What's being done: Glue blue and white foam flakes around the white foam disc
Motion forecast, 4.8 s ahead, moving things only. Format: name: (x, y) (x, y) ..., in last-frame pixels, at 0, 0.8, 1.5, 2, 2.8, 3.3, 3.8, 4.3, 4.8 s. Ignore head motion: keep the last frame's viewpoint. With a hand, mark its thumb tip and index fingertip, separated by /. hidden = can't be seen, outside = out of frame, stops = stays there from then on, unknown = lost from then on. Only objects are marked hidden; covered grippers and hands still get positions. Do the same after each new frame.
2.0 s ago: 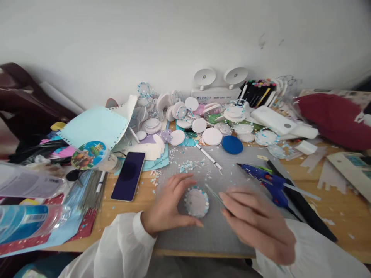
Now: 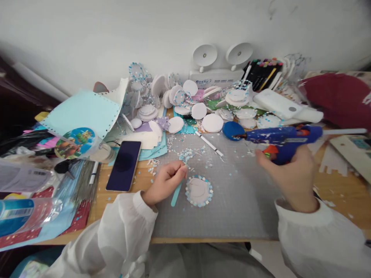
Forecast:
teal tweezers: (177, 192) (178, 191) (178, 193) (178, 193) (178, 194) (178, 194) (179, 194) (179, 198) (233, 160)
blue hot glue gun: (281, 140) (226, 152) (223, 154) (222, 154) (227, 151) (275, 154) (271, 160) stops
left hand: (187, 166)/(183, 179) (190, 174)/(177, 185) (191, 175)/(178, 186) (191, 176)/(178, 186) (190, 176)/(177, 186) (189, 174)/(178, 187) (185, 171)/(184, 184) (180, 168)/(167, 181) (188, 174)/(188, 189)
right hand: (256, 152)/(278, 154) (223, 163)/(229, 162) (224, 163)/(229, 162) (223, 164)/(228, 163) (220, 161)/(231, 161) (265, 163)/(275, 156) (276, 197)/(274, 192) (182, 185)/(177, 184) (213, 161)/(216, 160)

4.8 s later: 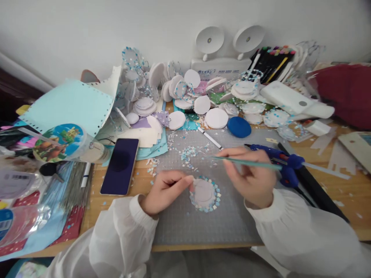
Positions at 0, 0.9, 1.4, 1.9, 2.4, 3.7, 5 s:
teal tweezers: (248, 163) (226, 161) (220, 165) (220, 164) (215, 166) (231, 163) (226, 165)
white foam disc edged with flakes: (205, 194) (203, 204) (204, 201) (204, 201) (204, 199) (206, 195) (207, 196)
left hand: (193, 178)/(193, 193) (198, 191)/(184, 200) (200, 193)/(187, 201) (199, 192)/(188, 201) (198, 192)/(187, 201) (198, 188)/(189, 199) (195, 178)/(195, 182)
right hand: (223, 162)/(228, 162) (222, 167)/(218, 164) (216, 170)/(215, 169) (216, 171)/(214, 168) (211, 170)/(209, 171) (218, 162)/(221, 163) (216, 163)/(219, 167)

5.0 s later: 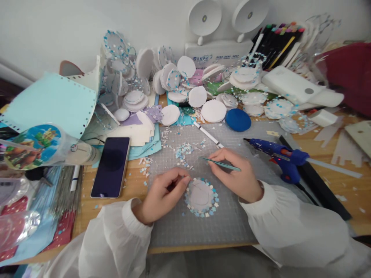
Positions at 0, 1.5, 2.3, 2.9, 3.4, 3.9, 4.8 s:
teal tweezers: (223, 164) (224, 167) (220, 172) (221, 174) (223, 173) (223, 173) (234, 159)
left hand: (189, 179)/(190, 183) (191, 179)/(197, 183) (190, 179)/(196, 183) (192, 182)/(197, 184) (193, 183)/(197, 187) (193, 182)/(196, 187) (157, 156)/(166, 189)
right hand: (212, 162)/(215, 166) (216, 169)/(221, 169) (212, 174)/(218, 170) (212, 179)/(219, 172) (212, 176)/(223, 172) (213, 176)/(226, 170) (224, 159)/(238, 157)

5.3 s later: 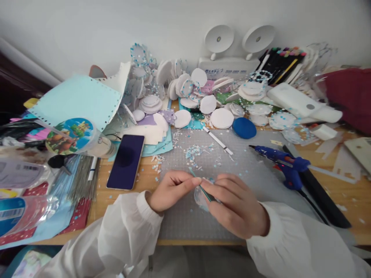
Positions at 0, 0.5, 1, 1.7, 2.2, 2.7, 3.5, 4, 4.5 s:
teal tweezers: (206, 194) (188, 199) (188, 199) (188, 202) (193, 204) stops
blue hot glue gun: (285, 161) (285, 161) (285, 161) (266, 141) (245, 158) (241, 162) (249, 160) (285, 153) (283, 154)
left hand: (202, 180)/(190, 197) (192, 174)/(193, 191) (195, 177)/(193, 193) (197, 181)/(192, 195) (202, 186)/(190, 200) (205, 187)/(188, 199) (205, 187)/(190, 200) (205, 189)/(188, 200) (203, 184)/(195, 201)
right hand: (213, 203)/(209, 215) (246, 200)/(256, 196) (276, 176)/(285, 171) (245, 153)/(260, 151) (237, 166)/(244, 167) (235, 169)/(242, 170) (236, 165)/(245, 164) (276, 160)/(286, 155) (279, 190)/(285, 185)

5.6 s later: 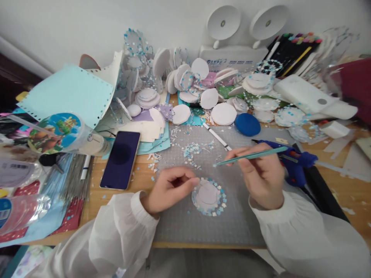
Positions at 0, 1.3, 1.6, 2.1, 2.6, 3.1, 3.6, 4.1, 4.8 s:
teal tweezers: (252, 156) (233, 162) (231, 163) (233, 164) (232, 163) (230, 163) (230, 165) stops
left hand: (199, 181)/(196, 188) (200, 190)/(195, 196) (200, 189)/(192, 197) (201, 189)/(192, 197) (202, 188)/(194, 198) (201, 189)/(193, 197) (199, 188)/(193, 196) (201, 188)/(193, 196) (200, 182)/(198, 192)
right hand: (240, 160)/(242, 159) (228, 166)/(225, 165) (225, 167)/(223, 167) (226, 169)/(225, 169) (225, 170)/(224, 170) (224, 168)/(221, 167) (225, 170)/(223, 169) stops

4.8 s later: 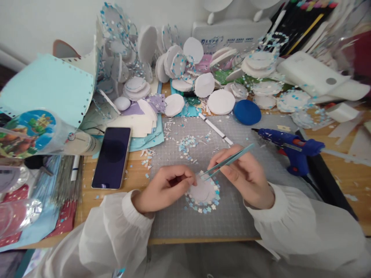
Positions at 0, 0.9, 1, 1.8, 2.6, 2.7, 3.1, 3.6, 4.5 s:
teal tweezers: (228, 161) (227, 148) (220, 156) (216, 161) (215, 163) (216, 163) (237, 142) (245, 141) (240, 142)
left hand: (194, 179)/(193, 189) (194, 187)/(187, 195) (194, 188)/(187, 196) (195, 190)/(187, 197) (194, 189)/(188, 197) (194, 189)/(187, 197) (195, 191)/(187, 199) (200, 187)/(195, 187) (200, 187)/(184, 195)
right hand: (223, 167)/(219, 165) (224, 145)/(225, 150) (215, 155)/(217, 159) (209, 162)/(211, 164) (209, 164)/(210, 165) (208, 165)/(210, 167) (234, 142)/(232, 142) (232, 144)/(230, 141) (231, 142)/(228, 142)

